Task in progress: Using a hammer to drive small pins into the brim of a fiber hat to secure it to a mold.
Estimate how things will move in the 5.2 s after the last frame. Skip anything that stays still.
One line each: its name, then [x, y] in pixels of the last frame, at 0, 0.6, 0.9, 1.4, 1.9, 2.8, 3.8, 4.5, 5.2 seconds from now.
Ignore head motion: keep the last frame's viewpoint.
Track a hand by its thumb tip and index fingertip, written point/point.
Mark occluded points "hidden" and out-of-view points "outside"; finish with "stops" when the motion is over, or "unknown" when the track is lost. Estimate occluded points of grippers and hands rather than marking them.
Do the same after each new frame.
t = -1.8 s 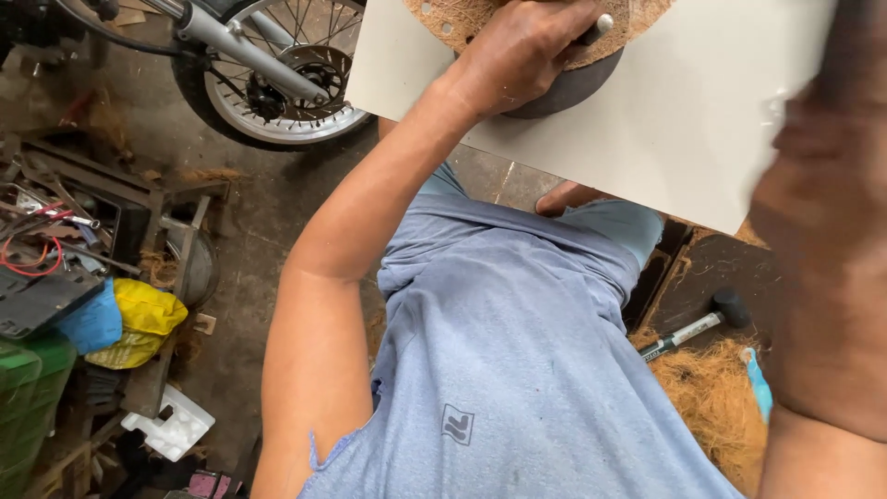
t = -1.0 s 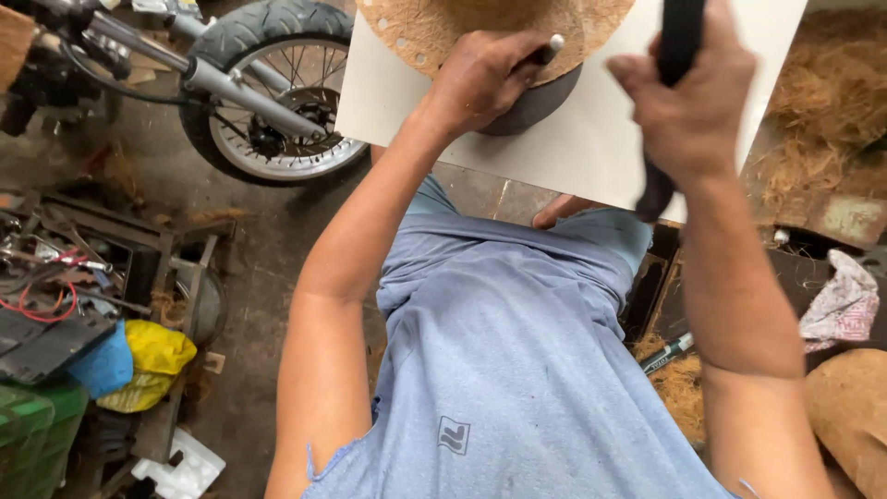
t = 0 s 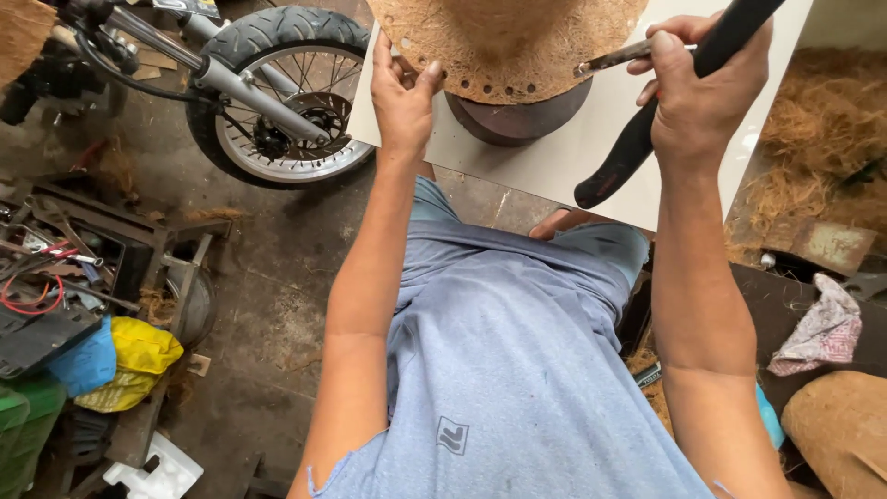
claw hammer with black handle: [707, 58] [615, 69] [602, 67] [598, 69] [597, 72] [590, 73] [765, 100] [574, 69] [609, 69]
metal hole punch: [617, 57] [550, 82] [540, 81] [537, 82] [540, 82] [541, 79] [544, 80] [524, 100] [547, 76]
fiber hat with perforated brim: [506, 21] [488, 29] [485, 33] [492, 32] stops
left hand: [434, 66]/[388, 22] [413, 62]/[370, 9] [413, 62]/[369, 9] [411, 63]/[363, 21] [413, 112]/[380, 78] [541, 95]/[543, 61] [547, 93]/[543, 66] [538, 109]/[539, 75] [512, 106]/[518, 58]
right hand: [660, 36]/[700, 33] [569, 64]/[596, 51] [555, 64]/[581, 49] [547, 63]/[571, 40] [554, 66]/[577, 47] [545, 69]/[566, 42] [732, 136]/[712, 120] [540, 75]/[554, 78] [560, 57]/[582, 62]

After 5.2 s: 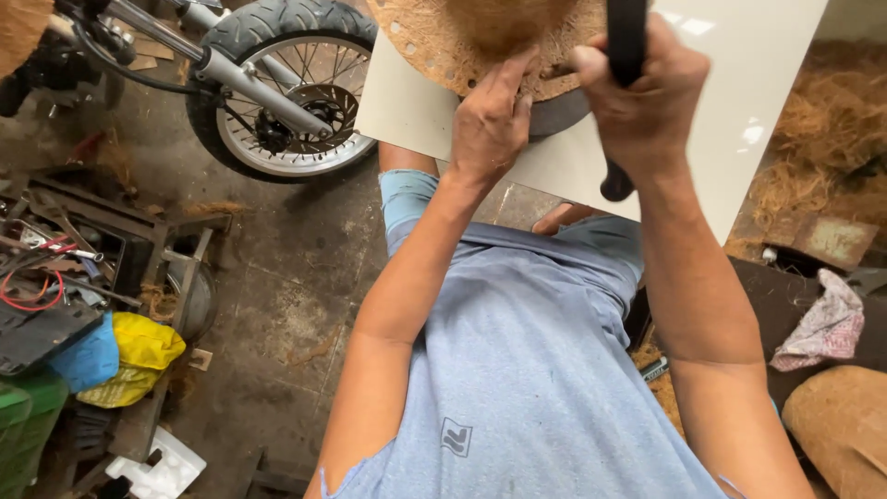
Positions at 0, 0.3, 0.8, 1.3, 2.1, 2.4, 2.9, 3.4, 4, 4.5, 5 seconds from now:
claw hammer with black handle: [626, 62] [623, 64] [571, 68] [543, 66] [772, 152] [681, 76] [693, 113] [675, 161] [648, 166] [675, 70] [675, 70]
metal hole punch: [561, 69] [579, 77] [551, 79] [544, 83] [549, 74] [552, 71] [533, 49] [497, 39] [564, 161] [569, 160] [599, 93]
fiber hat with perforated brim: [506, 17] [506, 18] [508, 30] [508, 30] [508, 30] [508, 30] [508, 30] [508, 30] [508, 30] [508, 30] outside
left hand: [522, 99]/[530, 50] [520, 97]/[531, 42] [523, 95]/[534, 45] [524, 99]/[536, 49] [551, 89]/[560, 56] [551, 92]/[561, 60] [541, 72]/[535, 60] [529, 64]/[525, 35] [570, 183]/[560, 148] [571, 178]/[562, 155] [422, 78]/[372, 43]
right hand: [576, 50]/[598, 55] [596, 51]/[610, 56] [562, 60]/[577, 64] [551, 54]/[569, 53] [787, 103]/[802, 83] [690, 91]/[704, 51] [690, 82]/[683, 51] [670, 125]/[668, 119] [635, 139]/[660, 114] [587, 132]/[584, 124] [627, 38]/[621, 51]

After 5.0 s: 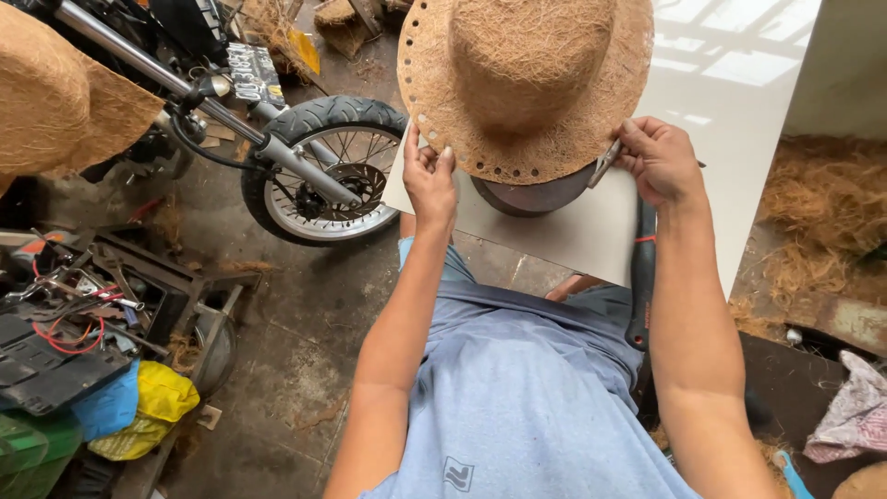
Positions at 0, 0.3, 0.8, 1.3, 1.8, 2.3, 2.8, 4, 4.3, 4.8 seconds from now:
claw hammer with black handle: [646, 229] [646, 229] [646, 229] [646, 229] [646, 229] [646, 229] [646, 229] [710, 200] [797, 285] [731, 179]
metal hole punch: [606, 162] [600, 185] [581, 152] [558, 156] stops
fiber hat with perforated brim: [527, 58] [552, 57] [559, 79] [552, 98] stops
left hand: [451, 148]/[411, 121] [449, 118]/[421, 82] [473, 134]/[432, 107] [480, 142]/[443, 110] [476, 140]/[440, 111] [469, 143]/[440, 117] [536, 164]/[534, 141] [568, 164]/[569, 145] stops
right hand: [627, 118]/[623, 128] [623, 145]/[617, 152] [579, 141]/[592, 134] [553, 140]/[567, 137] [550, 146]/[564, 142] [550, 147]/[566, 138] [549, 147]/[567, 136] [707, 218]/[738, 193] [793, 296]/[801, 252] [736, 207]/[743, 157]

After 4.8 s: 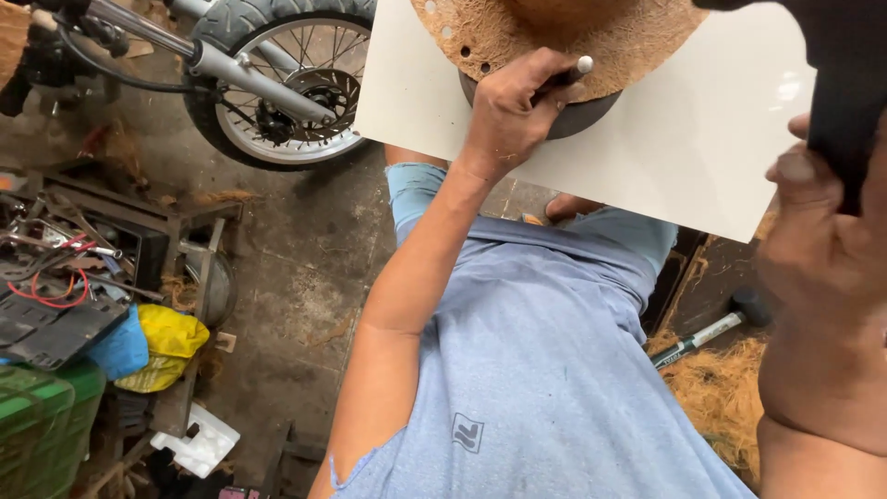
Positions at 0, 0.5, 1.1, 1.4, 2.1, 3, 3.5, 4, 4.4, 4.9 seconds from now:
claw hammer with black handle: [845, 139] [743, 147] [693, 161] [695, 159] [694, 163] [680, 166] [679, 169] [702, 151] [746, 117] [774, 123]
metal hole punch: [570, 73] [551, 64] [553, 28] [562, 37] [576, 39] [596, 45] [594, 51] [584, 67] [582, 78] [583, 69]
left hand: [574, 94]/[580, 68] [566, 83]/[566, 54] [577, 56]/[575, 20] [584, 65]/[586, 27] [594, 66]/[598, 37] [579, 65]/[600, 47] [586, 64]/[607, 39] [571, 81]/[599, 50] [578, 81]/[595, 55] [574, 85]/[586, 66]
right hand: [800, 149]/[835, 85] [733, 122]/[794, 52] [689, 142]/[713, 105] [686, 138]/[707, 104] stops

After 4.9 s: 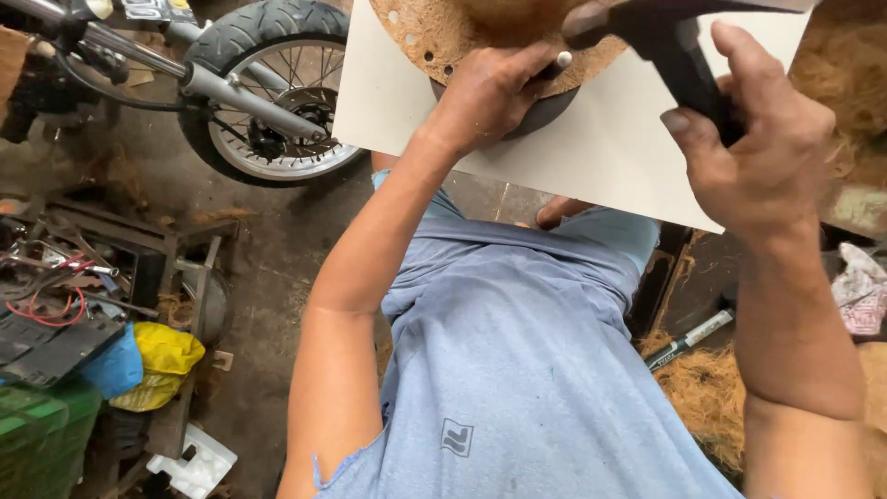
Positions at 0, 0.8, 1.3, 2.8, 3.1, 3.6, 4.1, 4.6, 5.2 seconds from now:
claw hammer with black handle: [707, 100] [638, 36] [673, 95] [580, 66] [582, 65] [584, 64] [584, 65] [585, 60] [587, 58]
metal hole punch: [552, 68] [560, 63] [628, 62] [526, 79] stops
fiber hat with perforated brim: [506, 17] [506, 17] [506, 17] outside [475, 0] [473, 3] [475, 5] [479, 7] [472, 13]
left hand: [545, 84]/[553, 64] [524, 86]/[547, 52] [486, 81]/[487, 38] [435, 73]/[403, 37] [435, 72]/[402, 37] [434, 71]/[403, 37] [435, 71]/[404, 37] [399, 66]/[382, 42] [412, 103]/[398, 85]
right hand: [667, 105]/[708, 44] [600, 26]/[600, 30] [694, 37]/[691, 34] [541, 71]/[550, 63] [539, 69]/[550, 64] [541, 68]/[552, 61] [542, 72]/[551, 62] [543, 66]/[554, 62] [551, 76]/[555, 63]

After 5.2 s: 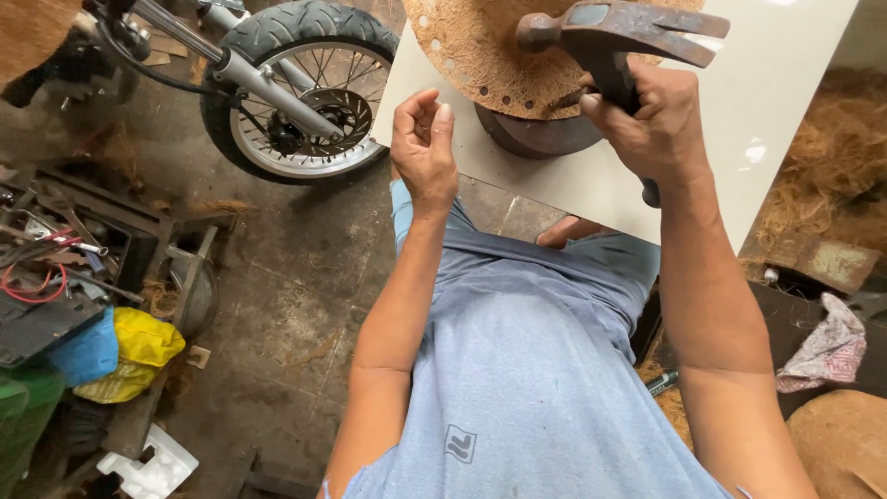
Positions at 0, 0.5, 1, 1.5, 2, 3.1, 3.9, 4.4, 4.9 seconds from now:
claw hammer with black handle: [619, 90] [616, 77] [603, 69] [609, 73] [608, 79] [713, 112] [729, 115] [857, 100] [793, 101]
metal hole punch: [565, 101] [565, 100] [558, 98] [561, 86] [562, 86] [565, 81] [562, 86] stops
left hand: [447, 112]/[435, 94] [459, 111]/[452, 92] [505, 103]/[506, 83] [549, 102]/[569, 72] [549, 101]/[570, 73] [557, 101]/[577, 71] [553, 101]/[574, 76] stops
right hand: [584, 102]/[590, 91] [584, 102]/[595, 100] [577, 94]/[593, 94] [576, 84]/[589, 78] [573, 84]/[584, 77] [701, 110]/[707, 68] [706, 115]/[733, 66] [832, 122]/[824, 76] [758, 102]/[800, 41]

